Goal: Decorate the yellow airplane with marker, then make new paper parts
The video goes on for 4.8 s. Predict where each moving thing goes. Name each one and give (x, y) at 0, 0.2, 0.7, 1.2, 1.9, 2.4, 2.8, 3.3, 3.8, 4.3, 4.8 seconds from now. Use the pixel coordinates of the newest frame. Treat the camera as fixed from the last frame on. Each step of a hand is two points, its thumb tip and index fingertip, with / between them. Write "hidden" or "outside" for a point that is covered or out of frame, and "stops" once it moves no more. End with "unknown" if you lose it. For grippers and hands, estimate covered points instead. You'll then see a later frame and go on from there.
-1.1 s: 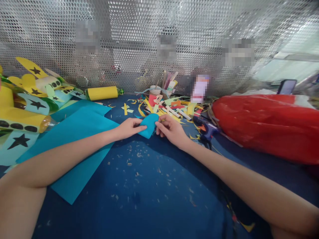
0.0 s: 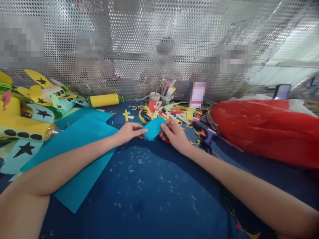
left hand: (148, 131)/(148, 132) (147, 129)/(148, 132) (147, 130)/(147, 133) (148, 133)/(148, 134) (147, 133)/(147, 134) (149, 138)/(149, 134) (149, 139)/(147, 136) (148, 138)/(146, 137) (149, 134)/(148, 132) (149, 132)/(148, 131) (149, 136)/(150, 131)
right hand: (160, 124)/(165, 127) (161, 123)/(166, 126) (161, 123)/(166, 127) (161, 123)/(166, 126) (160, 123)/(166, 126) (159, 124)/(165, 127) (159, 125)/(165, 128) (159, 125)/(165, 127) (159, 124)/(158, 129) (148, 138)/(150, 144) (149, 138)/(152, 144)

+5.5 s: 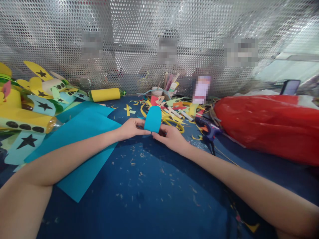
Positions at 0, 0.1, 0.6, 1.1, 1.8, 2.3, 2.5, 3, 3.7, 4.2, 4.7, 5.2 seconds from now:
rounded blue paper cutout: (153, 119) (153, 120) (154, 115) (152, 113) (154, 115) (153, 113) (153, 112) (148, 116) (144, 121) (150, 120) (156, 131) (150, 126)
left hand: (152, 134)/(152, 129) (152, 135)/(153, 129) (149, 127)/(147, 124) (149, 126)/(149, 125) (150, 128)/(148, 125) (149, 125)/(147, 123) (149, 125)/(148, 122) (150, 124)/(144, 128) (153, 132)/(152, 124) (153, 132)/(149, 133) (142, 110)/(148, 114) (149, 133)/(152, 125)
right hand: (152, 133)/(156, 137) (152, 134)/(156, 137) (153, 127)/(158, 132) (155, 124)/(157, 130) (153, 128)/(156, 131) (155, 124)/(157, 129) (157, 122)/(157, 128) (157, 121)/(158, 127) (150, 134)/(151, 131) (154, 128)/(156, 132) (159, 125)/(162, 130) (158, 122)/(158, 127)

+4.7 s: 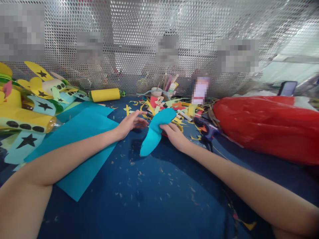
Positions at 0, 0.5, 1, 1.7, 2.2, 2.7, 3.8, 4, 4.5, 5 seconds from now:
rounded blue paper cutout: (155, 131) (149, 126) (143, 118) (132, 105) (130, 103) (135, 114) (135, 118) stops
red and yellow scissors: hidden hidden (163, 125) (169, 111) (166, 119) (162, 128) (161, 131) stops
left hand: (141, 110)/(148, 114) (148, 133)/(152, 125) (144, 119)/(146, 105) (134, 108)/(136, 88) (131, 106)/(134, 86) (136, 118)/(147, 97) (135, 122)/(149, 104) stops
right hand: (159, 125)/(161, 129) (157, 122)/(157, 127) (162, 124)/(167, 123) (163, 114)/(166, 123) unknown

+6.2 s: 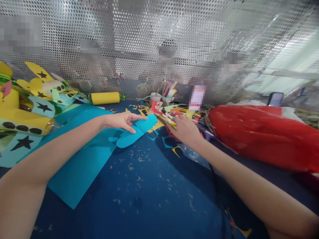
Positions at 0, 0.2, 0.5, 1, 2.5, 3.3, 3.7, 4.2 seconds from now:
rounded blue paper cutout: (135, 132) (133, 141) (139, 135) (140, 133) (140, 128) (141, 130) (141, 139) (132, 140)
small blue paper half-cutout: hidden (152, 129) (157, 125) (153, 129) (152, 130) (154, 130) (153, 133) (151, 143)
red and yellow scissors: (168, 124) (170, 124) (172, 125) (175, 125) stops
left hand: (136, 135)/(151, 119) (140, 140)/(156, 125) (142, 130)/(145, 117) (141, 125)/(141, 119) (145, 124)/(143, 120) (144, 123)/(147, 122) (143, 131)/(144, 125) (144, 136)/(145, 136)
right hand: (167, 124)/(170, 123) (157, 123)/(157, 123) (157, 127)/(162, 124) (155, 128)/(159, 127) (152, 134)/(153, 132) (154, 130)/(155, 130) (153, 132)/(154, 132) (150, 139)/(149, 138)

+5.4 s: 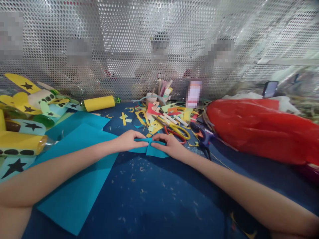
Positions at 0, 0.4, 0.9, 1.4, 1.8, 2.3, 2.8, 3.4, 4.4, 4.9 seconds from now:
rounded blue paper cutout: (139, 146) (141, 144) (133, 138) (125, 124) (121, 122) stops
small blue paper half-cutout: (157, 150) (157, 149) (157, 149) (150, 134) (143, 130) (148, 129) stops
large blue paper sheet: (76, 167) (76, 167) (76, 167) (76, 167) (76, 167) (76, 167) (82, 167) (92, 167) (124, 157) (127, 170)
left hand: (149, 144)/(147, 147) (148, 146)/(146, 144) (132, 137)/(133, 131) (125, 123)/(124, 117) (117, 128)/(118, 122) (115, 136)/(113, 126) (125, 161)/(123, 146) (129, 170)/(128, 172) (127, 180)/(132, 173) (133, 206)/(140, 195)
right hand: (151, 144)/(151, 143) (152, 143)/(153, 144) (152, 141)/(150, 142) (149, 127)/(144, 129) (146, 130)/(142, 129) (143, 137)/(139, 129) (139, 152)/(134, 146) (137, 166)/(133, 162) (153, 148)/(149, 141) (154, 146)/(151, 138)

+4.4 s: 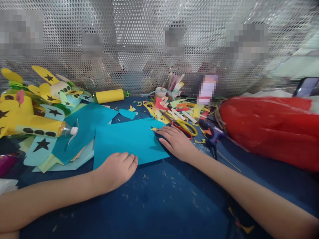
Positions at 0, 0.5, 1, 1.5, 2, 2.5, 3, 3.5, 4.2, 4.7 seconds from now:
large blue paper sheet: (130, 145) (132, 156) (136, 160) (137, 160) (137, 160) (139, 150) (140, 147) stops
left hand: (132, 164)/(137, 159) (135, 185)/(143, 178) (140, 193)/(145, 185) (140, 190)/(147, 183) (140, 190)/(147, 183) (136, 171)/(143, 166) (125, 168)/(124, 168) (119, 154)/(119, 150) (117, 152)/(133, 147) (115, 160)/(134, 161)
right hand: (158, 139)/(155, 133) (159, 138)/(156, 131) (159, 137)/(155, 128) (176, 117)/(175, 118) (195, 104)/(196, 101) (166, 115)/(167, 116) (162, 169)/(161, 170) (160, 156)/(165, 150) (159, 156)/(164, 154) (158, 155)/(164, 154)

